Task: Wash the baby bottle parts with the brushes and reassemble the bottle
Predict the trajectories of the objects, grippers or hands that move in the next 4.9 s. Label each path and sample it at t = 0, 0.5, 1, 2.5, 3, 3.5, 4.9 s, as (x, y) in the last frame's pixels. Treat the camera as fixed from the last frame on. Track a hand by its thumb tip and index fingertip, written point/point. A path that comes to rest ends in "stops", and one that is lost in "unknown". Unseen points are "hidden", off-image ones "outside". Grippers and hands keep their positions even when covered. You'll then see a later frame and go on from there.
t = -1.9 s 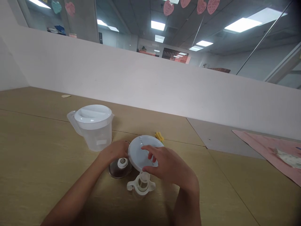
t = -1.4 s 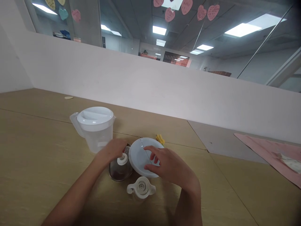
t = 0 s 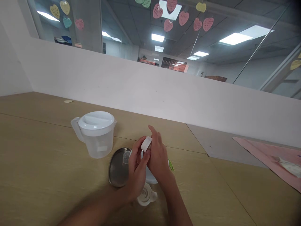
white screw ring: (146, 144) (140, 137) (143, 139) (147, 140) (141, 140) (142, 140) (147, 144)
left hand: (148, 150)/(145, 139) (141, 139)/(143, 136) (143, 139)/(144, 132) (148, 139)/(149, 134) (142, 138)/(144, 134) (145, 141)/(148, 134) (152, 152)/(148, 135)
right hand: (149, 147)/(148, 128) (148, 148)/(141, 134) (148, 141)/(146, 132) (149, 140)/(150, 139) (142, 142)/(144, 138) (144, 139)/(145, 138) (150, 135)/(149, 142)

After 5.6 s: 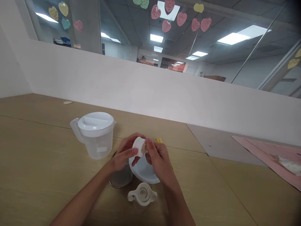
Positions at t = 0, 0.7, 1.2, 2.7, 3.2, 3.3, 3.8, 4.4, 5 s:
white screw ring: (139, 147) (142, 149) (140, 154) (142, 194) (144, 196) (144, 195) stops
clear silicone nipple: (144, 148) (150, 149) (147, 152) (146, 187) (146, 191) stops
left hand: (139, 150)/(146, 143) (144, 157)/(147, 144) (143, 164)/(141, 145) (144, 201)/(145, 181) (144, 202)/(144, 181) (144, 202)/(143, 182) (143, 199)/(145, 183) (143, 200)/(145, 183) (142, 202)/(143, 188)
right hand: (146, 140)/(151, 158) (151, 142)/(155, 161) (148, 145)/(157, 161) (149, 203)/(149, 189) (145, 220)/(141, 211) (144, 222)/(139, 214) (144, 206)/(151, 188) (143, 200)/(147, 182) (142, 197)/(147, 184)

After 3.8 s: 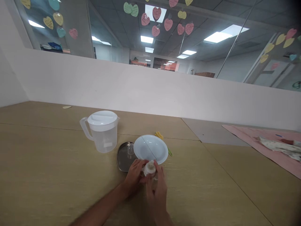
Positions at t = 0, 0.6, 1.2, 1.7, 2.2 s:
left hand: (149, 174)/(149, 163) (149, 175)/(149, 163) (149, 178)/(148, 168) (142, 175)/(142, 157) (133, 155)/(133, 149)

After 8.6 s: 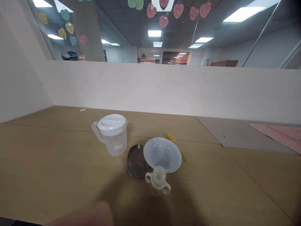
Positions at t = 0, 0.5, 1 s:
clear bottle cap: (159, 173) (160, 178) (161, 182)
baby bottle with white handles: (158, 184) (155, 186) (157, 191)

